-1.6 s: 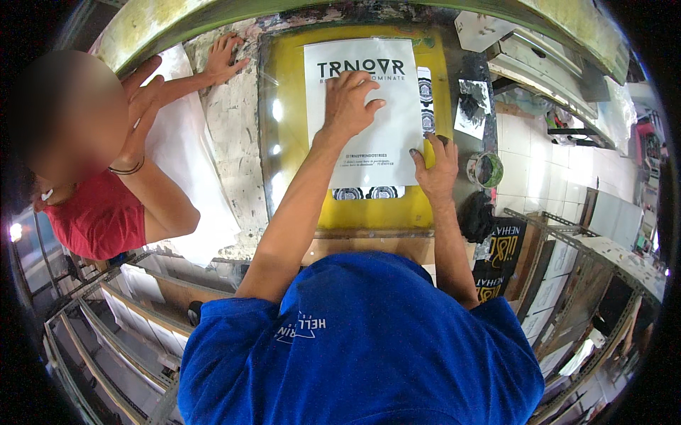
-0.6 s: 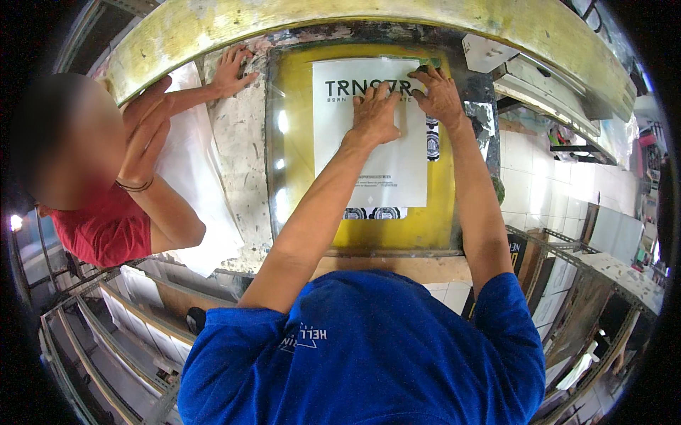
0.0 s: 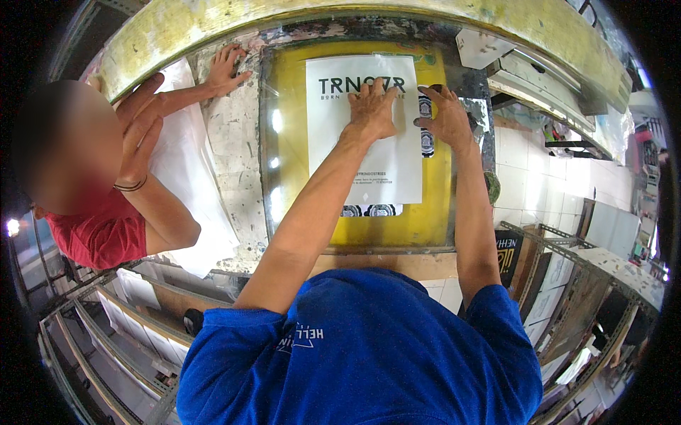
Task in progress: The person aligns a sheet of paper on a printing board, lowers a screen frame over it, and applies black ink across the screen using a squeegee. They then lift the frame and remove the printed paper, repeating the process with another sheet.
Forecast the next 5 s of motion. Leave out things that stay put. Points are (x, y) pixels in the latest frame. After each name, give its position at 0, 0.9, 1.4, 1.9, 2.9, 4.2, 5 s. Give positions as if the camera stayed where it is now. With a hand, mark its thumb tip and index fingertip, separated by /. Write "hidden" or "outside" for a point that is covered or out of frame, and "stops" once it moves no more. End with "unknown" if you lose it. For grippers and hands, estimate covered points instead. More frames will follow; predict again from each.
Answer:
left hand: (392, 132)/(395, 90) (392, 130)/(393, 96) (397, 161)/(403, 132) (391, 168)/(398, 138) (352, 160)/(350, 140) (323, 187)/(318, 164) (416, 130)/(417, 108)
right hand: (422, 121)/(421, 90) (429, 137)/(434, 117) (425, 155)/(437, 129) (424, 157)/(439, 130) (429, 128)/(436, 112) (419, 165)/(440, 128) (418, 161)/(434, 131)

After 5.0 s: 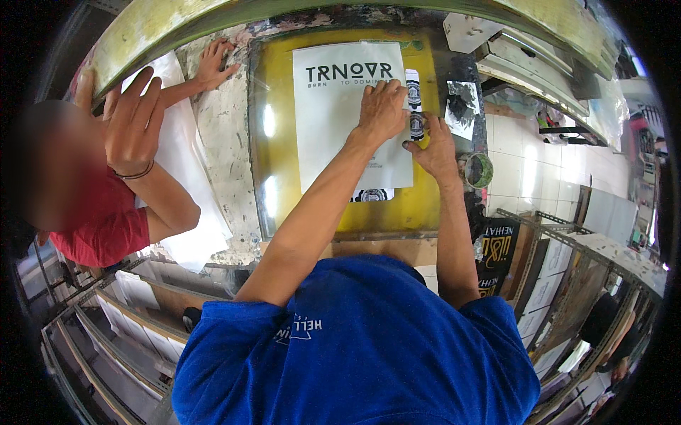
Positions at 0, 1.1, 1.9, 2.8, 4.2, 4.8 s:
left hand: (405, 115)/(405, 93) (400, 127)/(400, 88) (401, 128)/(399, 88) (369, 127)/(368, 104) (307, 183)/(299, 161) (373, 126)/(368, 112)
right hand: (408, 146)/(423, 115) (412, 145)/(420, 116) (417, 140)/(426, 118) (411, 142)/(428, 118) (411, 168)/(434, 133) (408, 164)/(432, 133)

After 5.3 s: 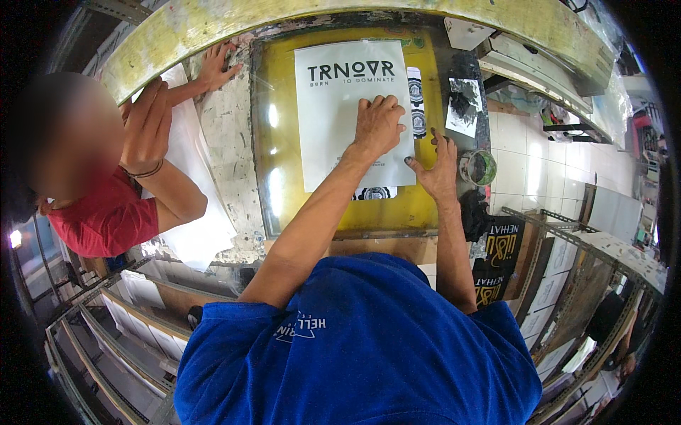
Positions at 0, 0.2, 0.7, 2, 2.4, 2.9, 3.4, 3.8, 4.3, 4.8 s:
white paper sheet printed with TRNOVR logo: (355, 114) (355, 114) (355, 114) (359, 113) (356, 113) (356, 113) (354, 113) (356, 97) (355, 90) (359, 88)
left hand: (401, 130)/(402, 115) (401, 130)/(404, 112) (400, 129)/(403, 112) (314, 177)/(313, 162) (311, 175)/(310, 161) (306, 171)/(301, 156) (310, 176)/(304, 159) (315, 159)/(306, 137) (314, 147)/(304, 126) (315, 147)/(306, 124)
right hand: (409, 161)/(434, 131) (409, 161)/(434, 132) (410, 156)/(433, 133) (412, 153)/(436, 132) (410, 153)/(433, 132) (419, 144)/(432, 126) (401, 108)/(408, 83) (395, 96)/(398, 67) (399, 61)/(396, 35) (404, 55)/(402, 30)

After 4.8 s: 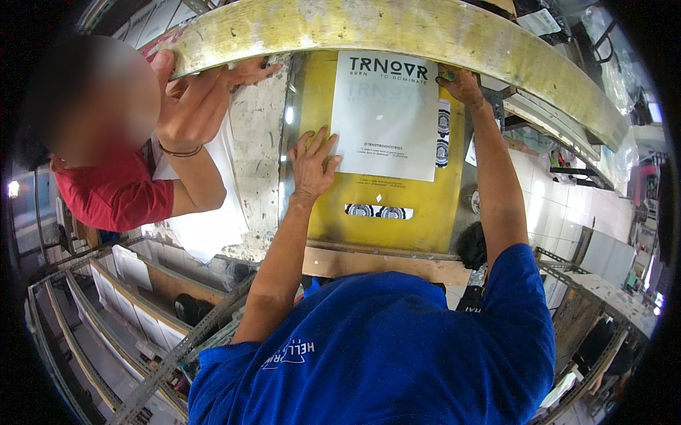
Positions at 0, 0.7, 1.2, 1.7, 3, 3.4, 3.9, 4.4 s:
white paper sheet printed with TRNOVR logo: (385, 109) (380, 110) (381, 113) (382, 124) (382, 118) stops
right hand: (431, 84)/(433, 59) (412, 137)/(422, 109) (423, 162)/(432, 133) (422, 169)/(432, 139) (424, 170)/(438, 138) (424, 169)/(440, 138) (436, 157)/(445, 137) (439, 161)/(449, 141)

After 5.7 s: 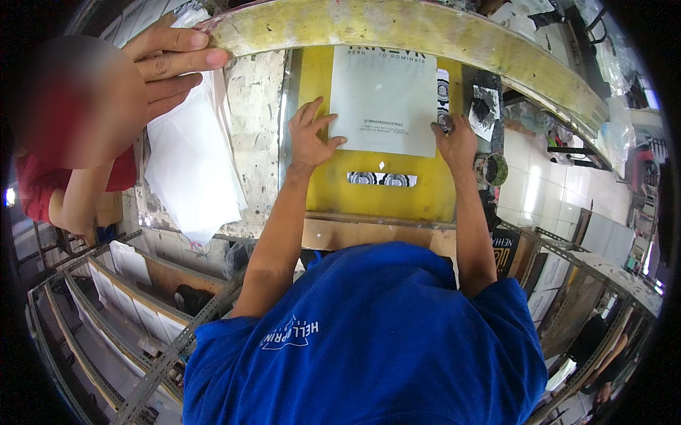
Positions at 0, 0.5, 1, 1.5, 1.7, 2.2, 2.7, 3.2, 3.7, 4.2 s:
right hand: (436, 127)/(448, 118) (431, 145)/(447, 135) (432, 147)/(448, 135) (431, 148)/(448, 136) (431, 148)/(448, 135) (408, 152)/(420, 141) (443, 115)/(450, 97) (434, 147)/(455, 140) unknown

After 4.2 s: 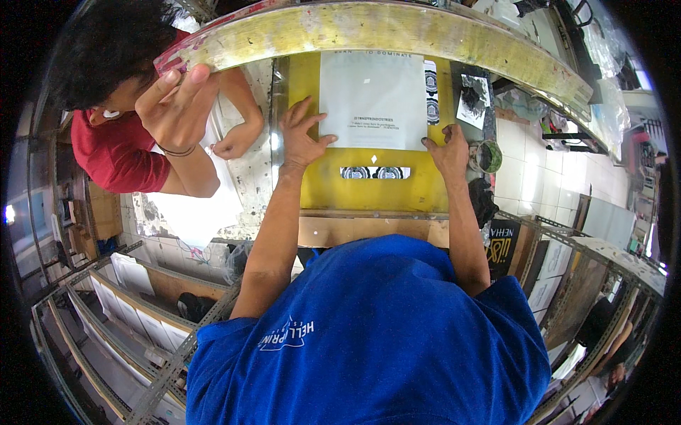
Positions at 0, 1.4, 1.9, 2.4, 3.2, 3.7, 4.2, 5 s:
white paper sheet printed with TRNOVR logo: (372, 84) (373, 93) (374, 94) (373, 95) stops
right hand: (426, 140)/(447, 132) (427, 155)/(447, 147) (426, 157)/(447, 147) (426, 157)/(447, 147) (426, 157)/(447, 147) (429, 155)/(448, 147) (430, 155)/(448, 148) (421, 102)/(445, 92)

